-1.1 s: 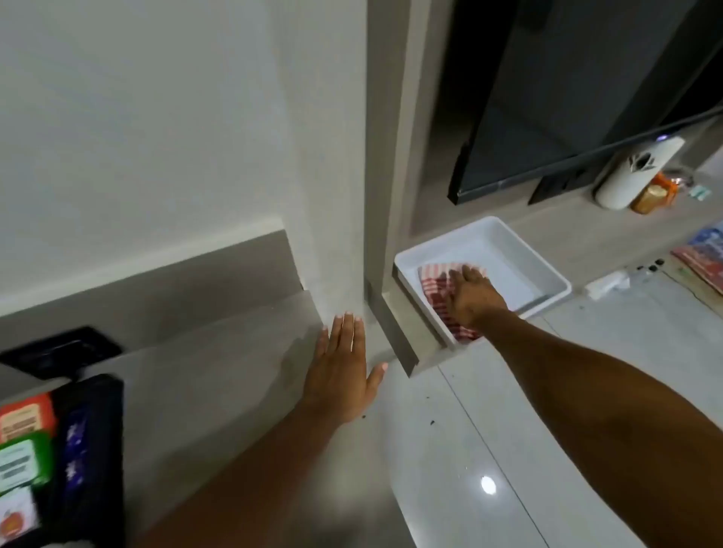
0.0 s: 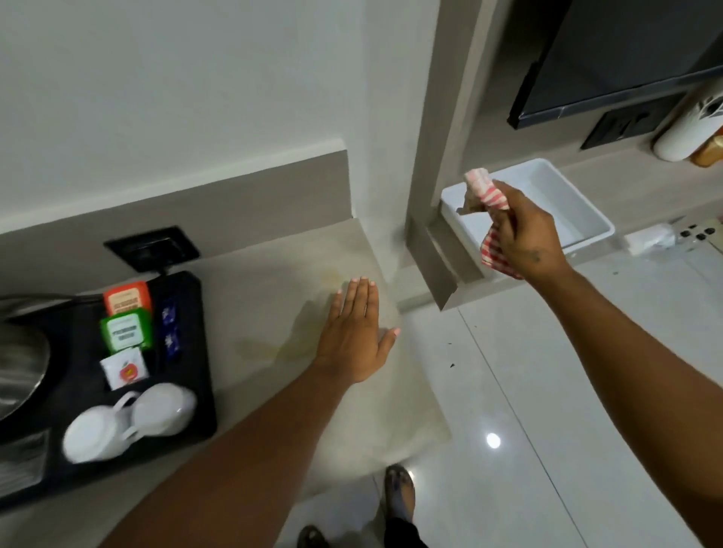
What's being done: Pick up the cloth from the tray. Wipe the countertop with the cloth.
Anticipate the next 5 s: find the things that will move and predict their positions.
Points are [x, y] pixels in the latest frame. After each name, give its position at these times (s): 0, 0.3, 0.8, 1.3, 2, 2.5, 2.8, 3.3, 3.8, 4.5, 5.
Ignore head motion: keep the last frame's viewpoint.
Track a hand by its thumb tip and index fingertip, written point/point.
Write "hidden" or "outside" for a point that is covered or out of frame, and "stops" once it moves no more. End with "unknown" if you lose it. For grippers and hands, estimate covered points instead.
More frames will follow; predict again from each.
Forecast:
red and white striped cloth: [490, 221] [402, 339] [314, 441] [319, 354] [345, 343] [362, 318] [313, 392] [354, 415] [373, 384] [347, 253] [309, 257]
left hand: [393, 328]/[370, 285] [308, 441]/[278, 390] [250, 497]/[232, 436] [256, 492]/[235, 435] [258, 487]/[246, 432] [259, 484]/[247, 429] [260, 484]/[248, 428] [261, 482]/[247, 427] [261, 472]/[244, 422] [269, 469]/[249, 418] [269, 470]/[248, 419]
right hand: [495, 202]/[486, 186] [422, 324]/[405, 307] [278, 466]/[294, 419] [292, 369]/[300, 339] [310, 356]/[331, 320] [325, 330]/[343, 296] [270, 414]/[282, 368] [315, 415]/[327, 384] [342, 382]/[351, 352] [320, 244]/[339, 231] [285, 263]/[292, 240]

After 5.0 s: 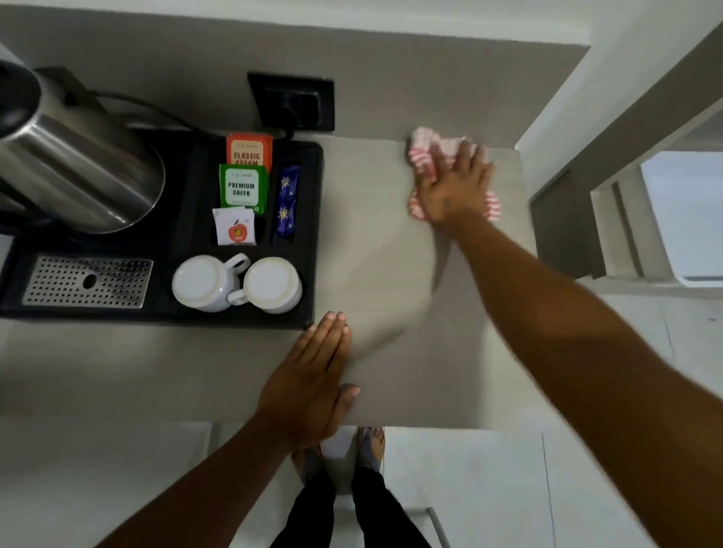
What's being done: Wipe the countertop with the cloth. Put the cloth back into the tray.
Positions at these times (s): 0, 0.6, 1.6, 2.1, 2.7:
red and white striped cloth: [452, 175] [432, 345] [520, 370] [424, 363] [567, 279]
left hand: [353, 384]/[344, 327] [362, 404]/[340, 328] [344, 425]/[319, 341] [375, 429]/[362, 339] [455, 335]/[445, 261]
right hand: [425, 172]/[438, 148] [404, 345]/[414, 311] [487, 351]/[521, 330] [394, 372]/[453, 341] [590, 286]/[589, 268]

